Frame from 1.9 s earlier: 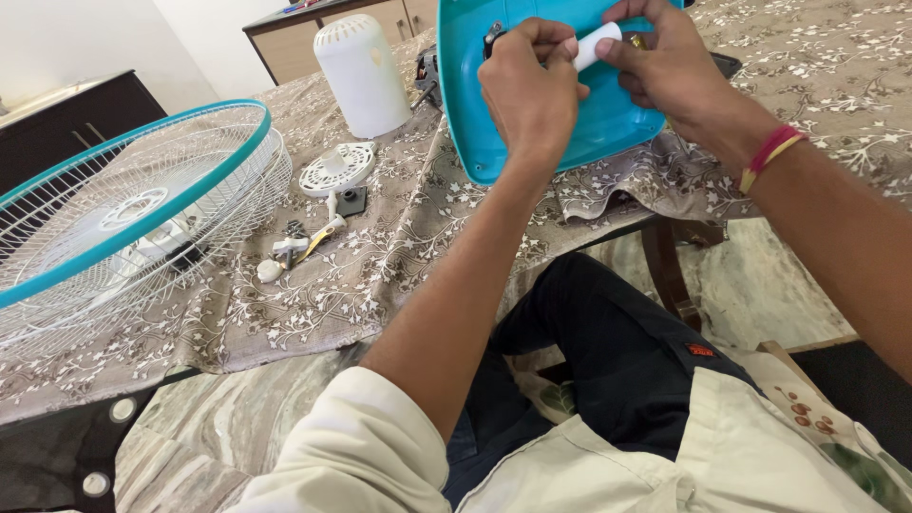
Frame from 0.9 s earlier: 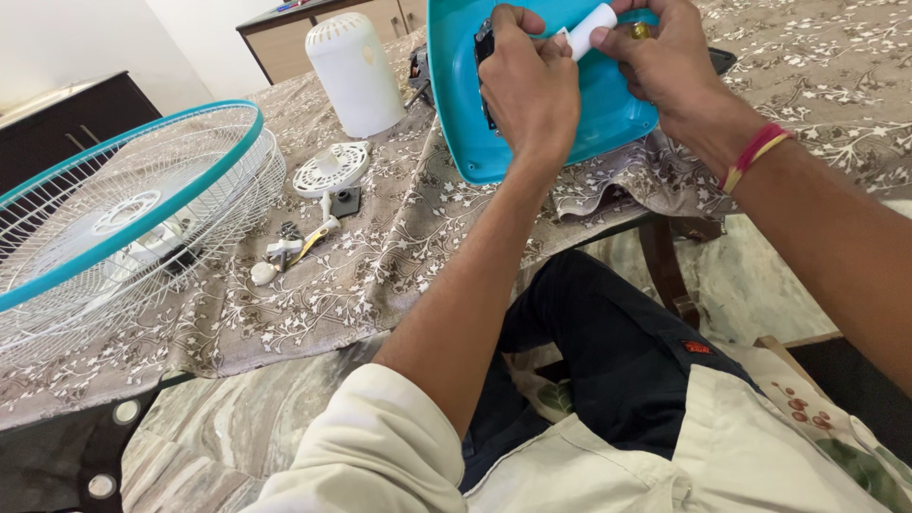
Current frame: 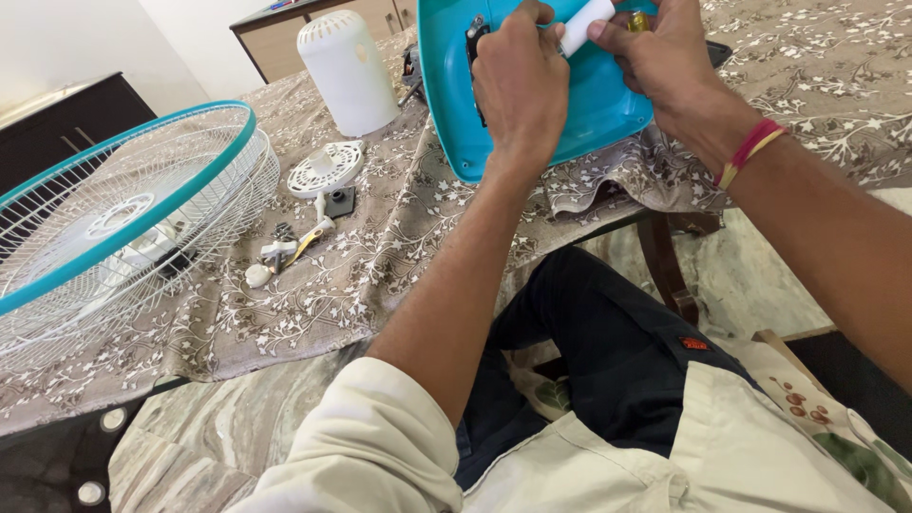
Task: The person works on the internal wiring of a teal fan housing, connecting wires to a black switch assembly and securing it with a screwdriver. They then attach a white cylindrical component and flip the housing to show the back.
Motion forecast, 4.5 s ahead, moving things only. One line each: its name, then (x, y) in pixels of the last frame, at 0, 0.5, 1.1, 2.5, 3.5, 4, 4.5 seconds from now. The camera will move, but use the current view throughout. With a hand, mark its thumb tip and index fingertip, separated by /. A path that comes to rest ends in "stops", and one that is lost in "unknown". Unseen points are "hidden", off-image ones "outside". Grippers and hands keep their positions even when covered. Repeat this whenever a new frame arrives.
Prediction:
teal fan base housing: (581, 88) (577, 91) (578, 89) (535, 91) (520, 109) (534, 107) (530, 106)
white cylindrical capacitor: (586, 24) (586, 24) (584, 24) (562, 48) (540, 66) stops
yellow screwdriver: (638, 21) (645, 21) (645, 20) (589, 22) (575, 38) (572, 38) (587, 26)
left hand: (557, 22)/(546, 11) (552, 22)/(549, 17) (552, 27)/(534, 7) (490, 24)/outside (493, 46)/outside (535, 42)/outside (536, 68)/(483, 3)
right hand: (591, 29)/(609, 20) (596, 27)/(606, 17) (594, 24)/(605, 12) (562, 37)/(573, 31) (552, 38)/(566, 44) (553, 35)/(567, 41) (552, 35)/(557, 43)

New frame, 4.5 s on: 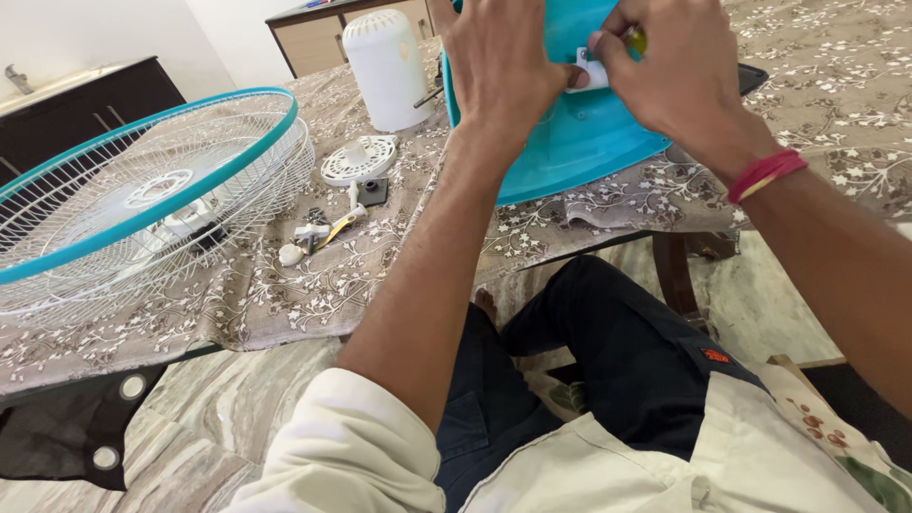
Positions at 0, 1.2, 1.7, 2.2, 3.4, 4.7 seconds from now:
teal fan base housing: (573, 111) (580, 109) (587, 104) stops
white cylindrical capacitor: (590, 74) (599, 66) (600, 59) (600, 58) (605, 62) (603, 65)
yellow screwdriver: (637, 40) (668, 30) (689, 113) (704, 89) (658, 80) (647, 75)
left hand: (582, 76)/(541, 10) (579, 77)/(531, 10) (581, 77)/(522, 1) (579, 80)/outside (585, 73)/outside (571, 72)/outside
right hand: (603, 45)/(606, 53) (634, 48)/(630, 50) (701, 80)/(719, 75) (735, 81)/(725, 75) (664, 59)/(674, 60) (629, 74)/(658, 85)

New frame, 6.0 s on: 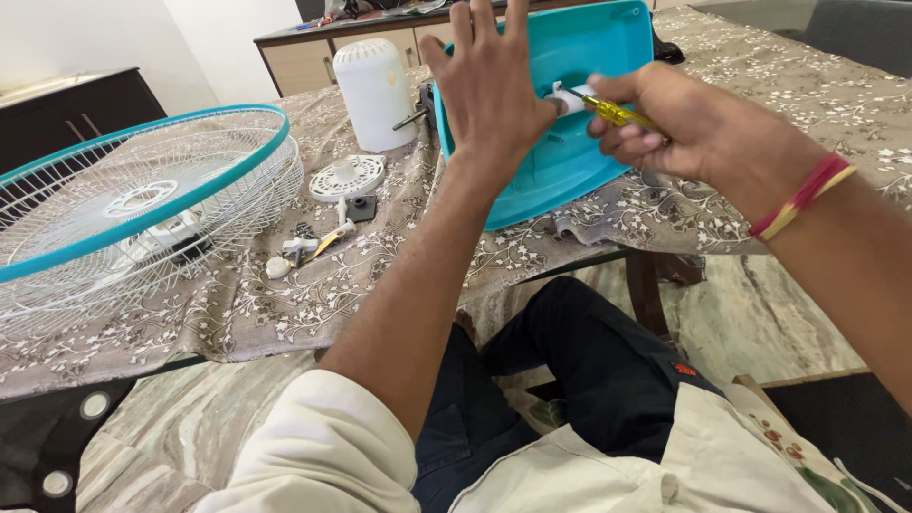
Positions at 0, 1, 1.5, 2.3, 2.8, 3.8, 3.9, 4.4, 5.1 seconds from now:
teal fan base housing: (561, 125) (561, 132) (561, 130) (559, 128) (557, 127) (536, 131) (535, 131) (532, 133) (436, 196)
yellow screwdriver: (607, 110) (618, 100) (590, 96) (634, 118) (706, 90) (712, 132) (720, 127) (708, 123) (689, 118)
black vented base cover: (673, 120) (673, 120) (673, 120) (673, 120) (673, 120) (678, 122) (678, 122) (788, 62) (543, 116)
left hand: (553, 104)/outside (555, 91)/(519, 23) (553, 91)/(520, 32) (554, 92)/(518, 44) (536, 81)/(491, 17) (424, 111)/(422, 121) (422, 110)/(422, 123) (414, 122)/(427, 148) (378, 148)/(433, 164)
right hand: (591, 95)/(594, 117) (604, 103)/(596, 86) (597, 101)/(596, 93) (621, 87)/(606, 111) (667, 135)/(668, 115) (689, 162)/(713, 143) (715, 154)/(723, 137) (818, 49)/(820, 69) (644, 32)/(661, 46)

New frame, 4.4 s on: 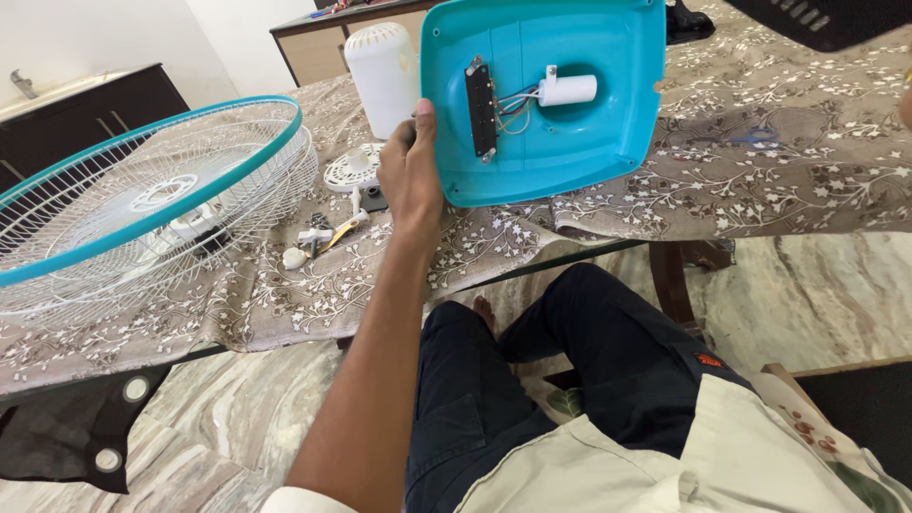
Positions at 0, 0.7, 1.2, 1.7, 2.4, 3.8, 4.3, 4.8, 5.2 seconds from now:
teal fan base housing: (544, 108) (445, 178) (429, 89) (431, 87) (432, 90) (435, 87) (432, 88) hidden hidden
yellow screwdriver: (736, 91) (714, 86) (715, 20) (718, 17) (715, 47) (720, 67) (715, 66) stops
black vented base cover: (826, 17) (553, 88) (558, 92) (558, 95) (560, 95) (560, 87) (557, 87) (552, 91) (537, 99)
left hand: (421, 101)/(435, 128) (384, 130)/(443, 145) (435, 131)/(431, 142) (451, 133)/(449, 146) (476, 145)/(446, 135) (501, 171)/(438, 117) (499, 160)/(432, 114) (499, 155)/(418, 83) (462, 150)/(421, 120)
right hand: (863, 2)/(865, 25) outside/(683, 7) (656, 7)/(679, 15) (662, 6)/(689, 15) (657, 50)/(683, 20) (673, 48)/(686, 67) (669, 49)/(682, 68) (670, 50)/(681, 70) (652, 53)/(672, 59)

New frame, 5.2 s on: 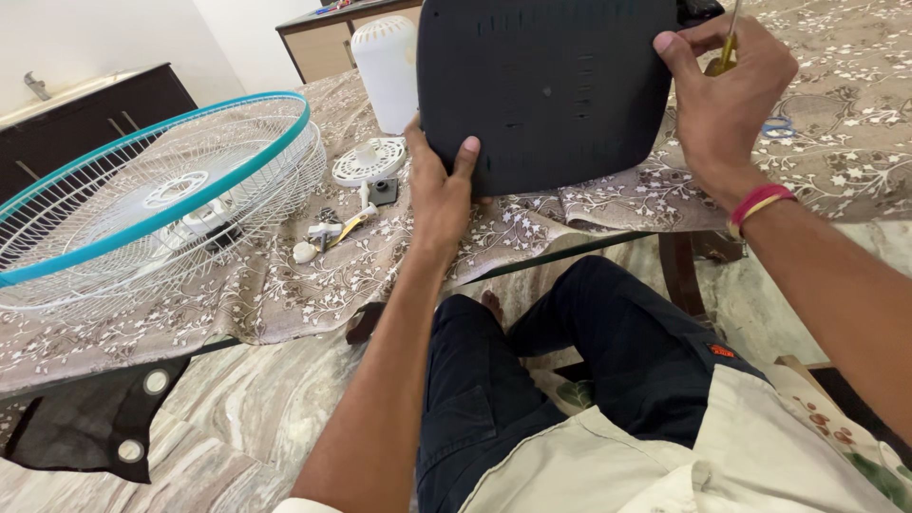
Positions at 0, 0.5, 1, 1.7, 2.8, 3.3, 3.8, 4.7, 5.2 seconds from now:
yellow screwdriver: (727, 51) (693, 84) (687, 81) (692, 69) (678, 73) (682, 106) (673, 107) (679, 117) (719, 127)
black vented base cover: (546, 91) (541, 97) (531, 101) (541, 98) (530, 85) (537, 66) (538, 67) (538, 45) (582, 72)
floral beige tablecloth: (492, 231) (492, 231) (492, 231) (492, 231) (492, 231) (492, 231) (492, 231) (492, 231) (458, 225)
left hand: (470, 144)/(429, 115) (454, 144)/(425, 117) (456, 121)/(418, 116) (462, 131)/(426, 128) (465, 155)/(451, 151) (468, 170)/(436, 140) (470, 165)/(435, 143) (507, 177)/(477, 161) (572, 211)/(523, 176)
right hand: (665, 41)/(685, 46) (657, 39)/(666, 37) (663, 9)/(658, 51) outside/(657, 41) (611, 101)/(616, 45) (612, 101)/(629, 91) (615, 77)/(619, 83) (618, 95)/(623, 94) (667, 115)/(676, 118)

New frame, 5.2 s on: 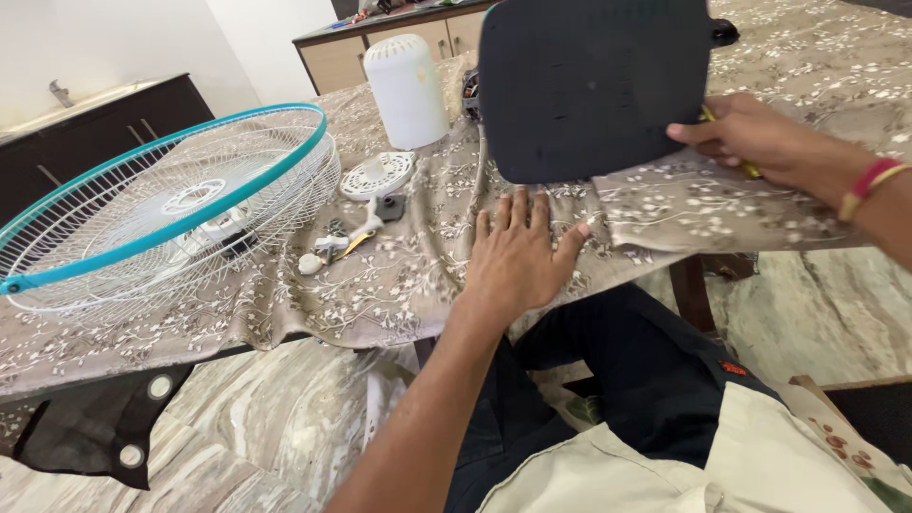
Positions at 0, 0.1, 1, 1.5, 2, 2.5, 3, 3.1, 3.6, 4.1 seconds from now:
yellow screwdriver: (730, 143) (762, 141) (716, 134) (722, 141) (733, 122) stops
black vented base cover: (593, 86) (621, 82) (555, 94) (562, 101) (578, 98) stops
small metal screw: hidden hidden hidden hidden hidden hidden hidden hidden (420, 121) (473, 39)
left hand: (582, 224)/(533, 187) (585, 230)/(537, 192) (457, 159)/(464, 159) (457, 182)/(453, 166) (326, 211)/(330, 194) (308, 212)/(314, 223) (329, 210)/(328, 211) (331, 207)/(329, 211) (411, 130)/(406, 126) (468, 46)/(460, 46)
right hand: (677, 130)/(687, 133) (701, 127)/(710, 125) (653, 145)/(660, 128) (669, 115)/(662, 122) (720, 52)/(696, 105) (749, 47)/(701, 94) stops

